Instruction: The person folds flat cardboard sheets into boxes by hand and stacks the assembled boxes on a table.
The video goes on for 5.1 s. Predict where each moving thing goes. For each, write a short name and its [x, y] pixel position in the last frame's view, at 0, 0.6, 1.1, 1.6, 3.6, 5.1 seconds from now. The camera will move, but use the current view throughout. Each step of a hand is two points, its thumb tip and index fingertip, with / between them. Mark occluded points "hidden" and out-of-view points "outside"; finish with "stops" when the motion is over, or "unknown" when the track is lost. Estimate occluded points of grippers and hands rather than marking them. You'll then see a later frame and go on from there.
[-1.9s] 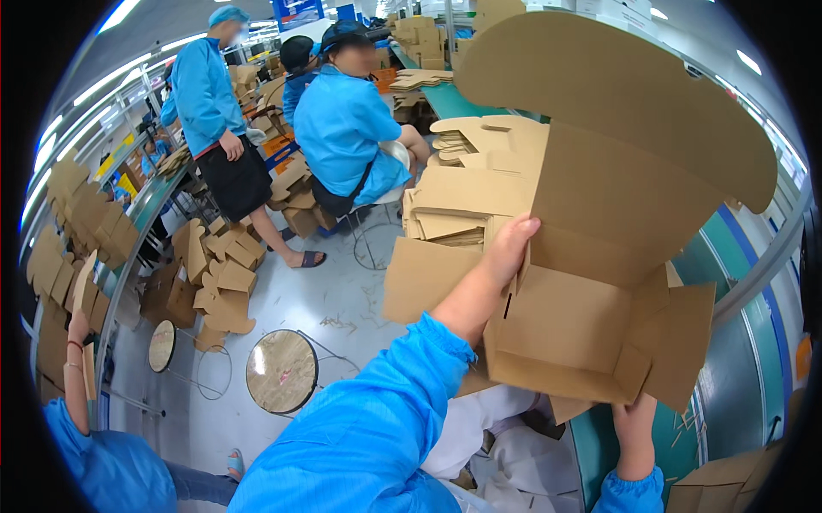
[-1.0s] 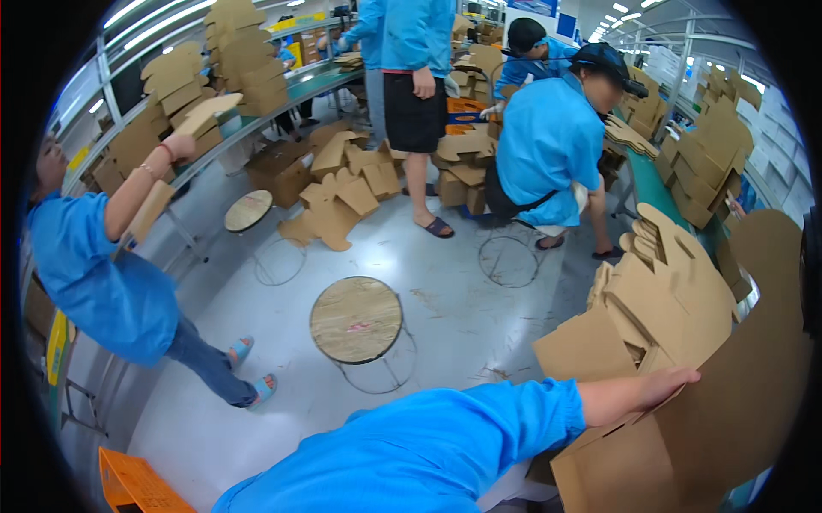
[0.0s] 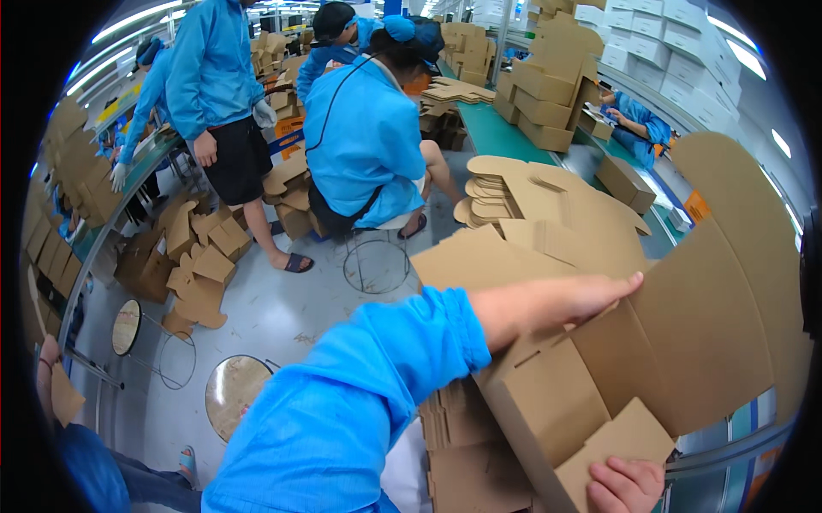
brown cardboard box with lid: [597, 378] [644, 433] [646, 443] [684, 474] outside hidden
left hand: [639, 277]/[639, 318] [506, 247]/[536, 229] [557, 368]/[559, 319] [626, 390]/[656, 343] unknown
right hand: outside/[597, 484] outside outside outside [648, 411]/[641, 389] outside

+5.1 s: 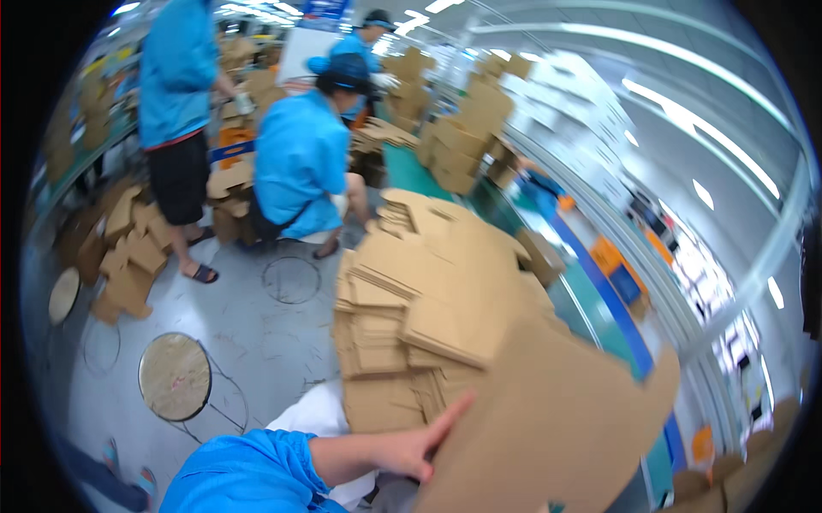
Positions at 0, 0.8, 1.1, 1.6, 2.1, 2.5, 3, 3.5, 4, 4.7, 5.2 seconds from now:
brown cardboard box with lid: [546, 430] [450, 397] [571, 490] hidden outside outside outside outside hidden hidden hidden
brown cardboard box blank with lid: [465, 276] [465, 276] [465, 276] [465, 276] [465, 276] [465, 276] [465, 276] [478, 297] [501, 351] [471, 375] [481, 397]
left hand: [427, 481]/[466, 397] [402, 467]/[408, 425] [424, 505]/[451, 472] [425, 500]/[443, 461] [408, 494]/[429, 455] [409, 495]/[431, 457] [391, 421]/[393, 366] [309, 355]/[304, 307] [364, 376]/[398, 343] [367, 426]/[362, 366] [367, 409]/[395, 407]
right hand: [488, 485]/[474, 417] [478, 478]/[507, 425] [689, 495]/[644, 506] unknown

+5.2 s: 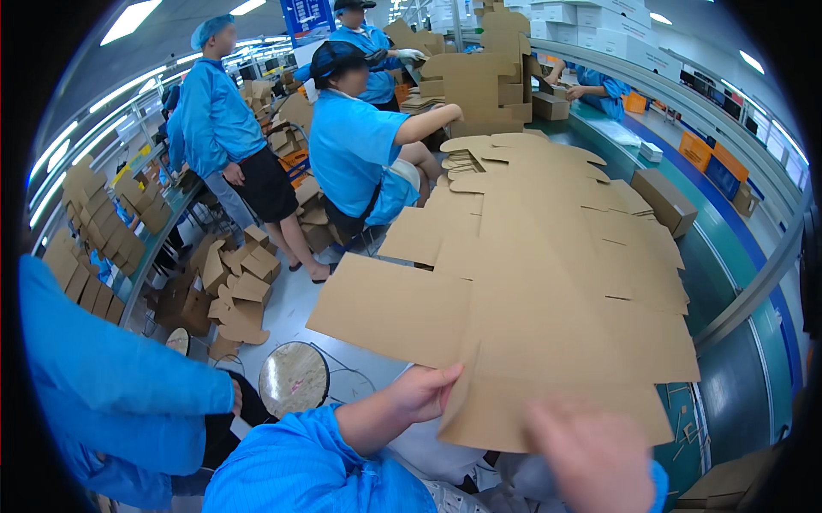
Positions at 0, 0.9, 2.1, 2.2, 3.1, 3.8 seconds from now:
brown cardboard box blank with lid: [533, 314] [554, 284] [501, 296] [495, 303] [569, 342] [562, 329]
left hand: [452, 362]/[484, 355] [453, 364]/[468, 332] [424, 366]/[410, 307] [402, 348]/[409, 308] [385, 390]/[445, 354] [384, 285]/[287, 264]
right hand: [563, 452]/[555, 403] [693, 306]/[739, 266] [574, 388]/[595, 348] [554, 417]/[573, 348] [678, 312]/[703, 280] [682, 315]/[695, 284]

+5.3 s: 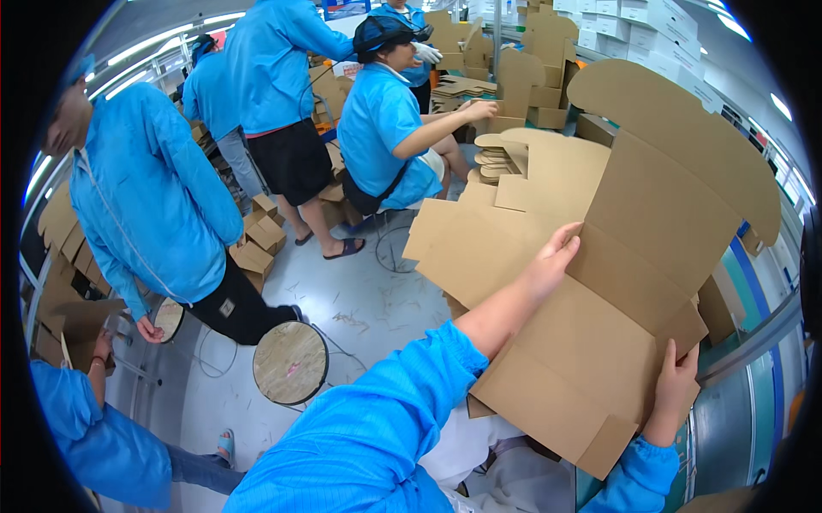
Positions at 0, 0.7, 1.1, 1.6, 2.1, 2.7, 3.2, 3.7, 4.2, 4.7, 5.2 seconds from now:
brown cardboard box blank with lid: [597, 327] [615, 320] [610, 317] [597, 312] [599, 324] [609, 324] [610, 314] [603, 314] [601, 294] [592, 289] [579, 288]
left hand: [582, 242]/[586, 224] [583, 231]/[585, 220] [574, 212]/[562, 214] [570, 203]/[587, 222] [535, 371]/[581, 253] [541, 372]/[576, 255] [492, 346]/[531, 231] [536, 308]/[533, 234] [546, 249]/[544, 243] [539, 242]/[560, 232] [564, 205]/[576, 204]
right hand: [671, 343]/[684, 326] [623, 451]/[654, 407] [604, 441]/[620, 394] [596, 414]/[626, 387] [662, 377]/[675, 355] [665, 401]/[680, 394] [656, 411]/[683, 402] [626, 391]/[663, 359] [646, 388]/[687, 301] [650, 358]/[680, 310] [604, 381]/[639, 333]

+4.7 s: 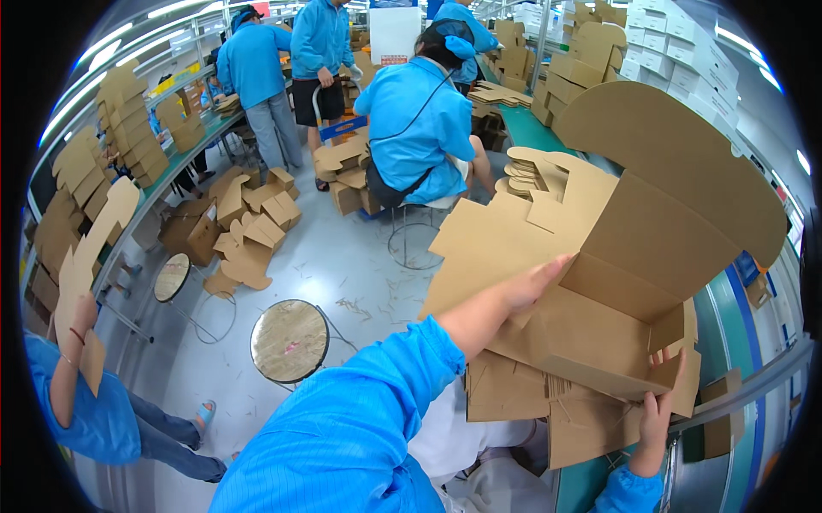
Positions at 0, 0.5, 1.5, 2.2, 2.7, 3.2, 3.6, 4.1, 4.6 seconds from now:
brown cardboard box blank with lid: [604, 314] [593, 312] [592, 315] [600, 323] [591, 324] [593, 326] [589, 338] stops
left hand: [563, 261]/[582, 255] [591, 230]/[601, 230] [555, 232]/[563, 231] [563, 238]/[575, 244] [579, 244]/[578, 261] [579, 255]/[582, 274] [604, 261]/[608, 275] [612, 274]/[622, 289] [505, 227]/[529, 230]
right hand: [647, 390]/[682, 349] [601, 404]/[641, 363] [624, 405]/[625, 397] [613, 411]/[651, 384] [600, 421]/[624, 375] [586, 428]/[616, 407] [581, 436]/[594, 424] [578, 459]/[580, 426] [578, 455]/[595, 439]

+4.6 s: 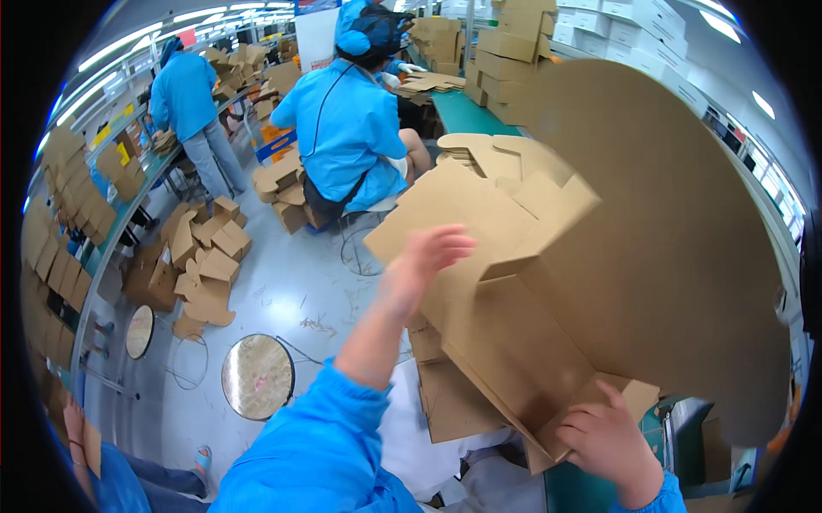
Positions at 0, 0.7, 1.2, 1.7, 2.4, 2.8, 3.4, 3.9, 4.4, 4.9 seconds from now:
brown cardboard box blank with lid: [546, 333] [554, 345] [570, 378] [568, 385] [596, 398] [605, 422] [609, 423] [609, 397] [605, 402] [611, 408]
left hand: [428, 234]/[460, 230] [465, 332]/[444, 265] [491, 372]/[499, 354] [514, 398]/[515, 371] [524, 453]/[548, 409] [507, 454]/[573, 410] [514, 464]/[577, 411] [531, 463]/[581, 391] [530, 459]/[576, 391] [539, 464]/[601, 393]
right hand: [557, 456]/[573, 438] [561, 455]/[589, 440] [579, 497]/[606, 423] [579, 401]/[593, 372] [613, 415]/[604, 352] [617, 493]/[619, 382] [617, 453]/[613, 354] [617, 400]/[638, 377] [533, 429]/[563, 400] [556, 429]/[549, 403]

